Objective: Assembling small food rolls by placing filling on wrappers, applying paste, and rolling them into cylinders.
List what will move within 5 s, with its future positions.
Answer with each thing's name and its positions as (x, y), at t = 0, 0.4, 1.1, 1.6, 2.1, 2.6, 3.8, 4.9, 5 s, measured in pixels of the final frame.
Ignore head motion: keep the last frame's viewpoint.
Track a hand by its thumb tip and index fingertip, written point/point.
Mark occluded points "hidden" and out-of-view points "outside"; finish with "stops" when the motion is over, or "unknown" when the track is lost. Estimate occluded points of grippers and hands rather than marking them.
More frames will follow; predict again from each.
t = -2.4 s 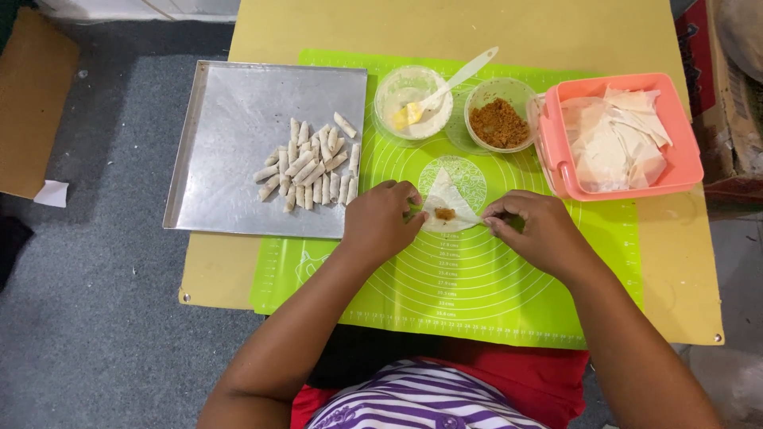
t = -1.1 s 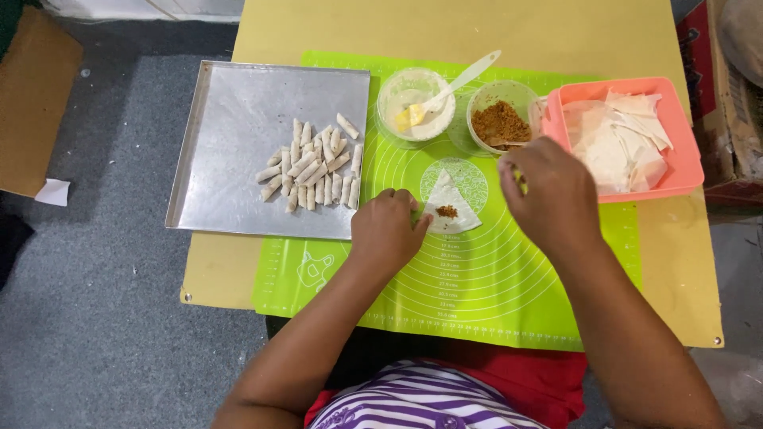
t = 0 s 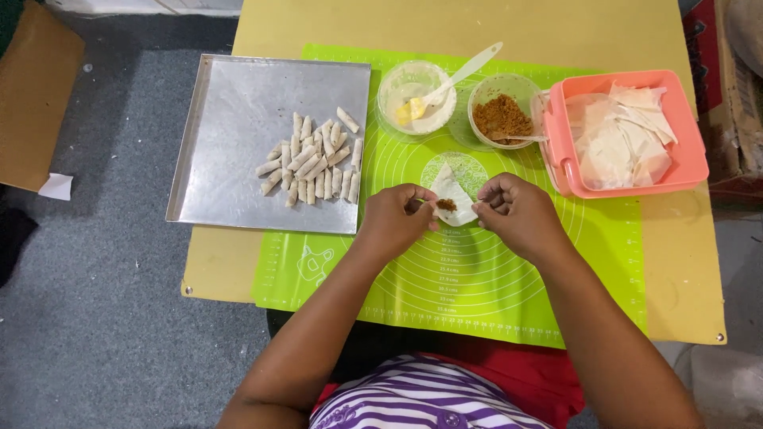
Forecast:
left hand: (430, 209)/(434, 203) (433, 203)/(430, 200) (428, 206)/(428, 188) (432, 207)/(430, 184) (429, 206)/(427, 180) (424, 206)/(425, 179) (440, 211)/(444, 206) (432, 222)/(437, 212) (431, 220)/(435, 210)
right hand: (481, 210)/(480, 200) (482, 200)/(479, 193) (476, 206)/(473, 196) (465, 201)/(461, 200) (451, 210)/(448, 203) (453, 209)/(444, 207) (464, 210)/(458, 200) (458, 216)/(457, 212) (458, 218)/(455, 213)

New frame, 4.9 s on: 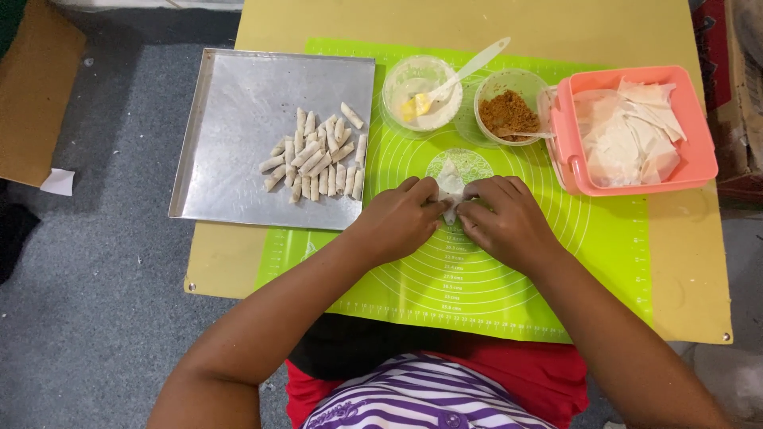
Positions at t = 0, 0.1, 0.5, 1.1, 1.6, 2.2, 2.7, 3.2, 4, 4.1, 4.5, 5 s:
left hand: (436, 219)/(440, 209) (435, 218)/(439, 208) (437, 219)/(441, 209) (442, 212)/(441, 209) (443, 207)/(442, 204) (443, 205)/(440, 195) (440, 207)/(439, 201) (440, 202)/(439, 198) stops

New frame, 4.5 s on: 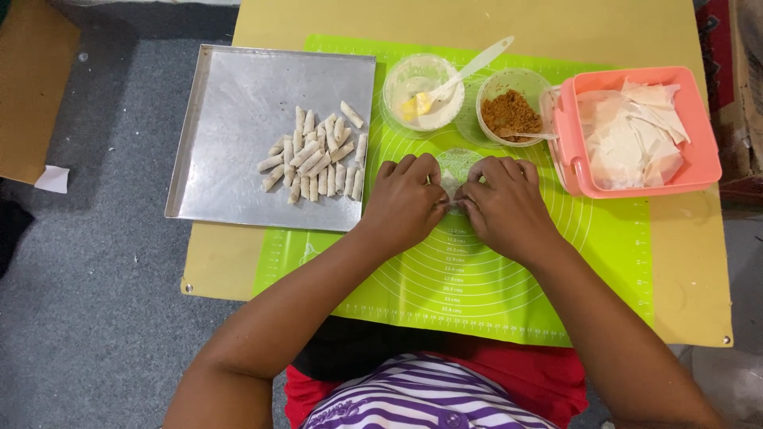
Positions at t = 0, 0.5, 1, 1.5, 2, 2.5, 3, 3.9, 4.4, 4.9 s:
white wrapper with brown filling: (451, 188) (452, 191) (450, 187) (451, 187) (449, 186) (451, 185) (450, 183) (450, 175) stops
left hand: (446, 202)/(440, 200) (445, 197)/(441, 194) (443, 198)/(439, 197) (442, 193)/(437, 190) (443, 190)/(438, 187) (444, 189)/(442, 186) (446, 184)/(438, 182) (443, 174)/(436, 177) (441, 177)/(434, 173) (441, 168)/(433, 173)
right hand: (469, 200)/(468, 198) (466, 205)/(471, 198) (466, 198)/(467, 195) (465, 192)/(463, 192) (467, 189)/(465, 189) (465, 181)/(466, 184) (464, 186)/(462, 185) (465, 176)/(463, 176) (463, 172)/(459, 172) (465, 169)/(463, 166)

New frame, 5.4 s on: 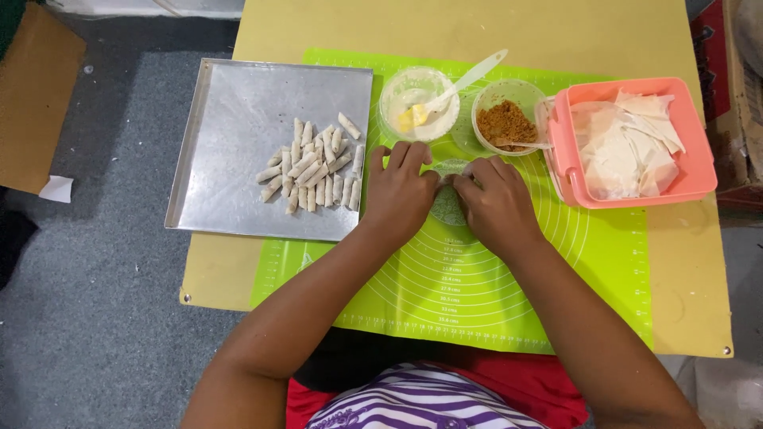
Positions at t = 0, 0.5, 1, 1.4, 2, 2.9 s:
white wrapper with brown filling: (447, 180) (452, 173) (451, 175) (383, 168) (336, 173) (344, 172)
left hand: (437, 178)/(430, 180) (438, 181)/(438, 179) (440, 192)/(443, 190) (384, 177)/(378, 173) (319, 181)/(315, 169) (574, 207)/(578, 163)
right hand: (462, 182)/(457, 182) (470, 180)/(465, 163) (455, 173)/(455, 178) (433, 173)/(422, 171) (364, 175)/(350, 165) (643, 149)/(635, 146)

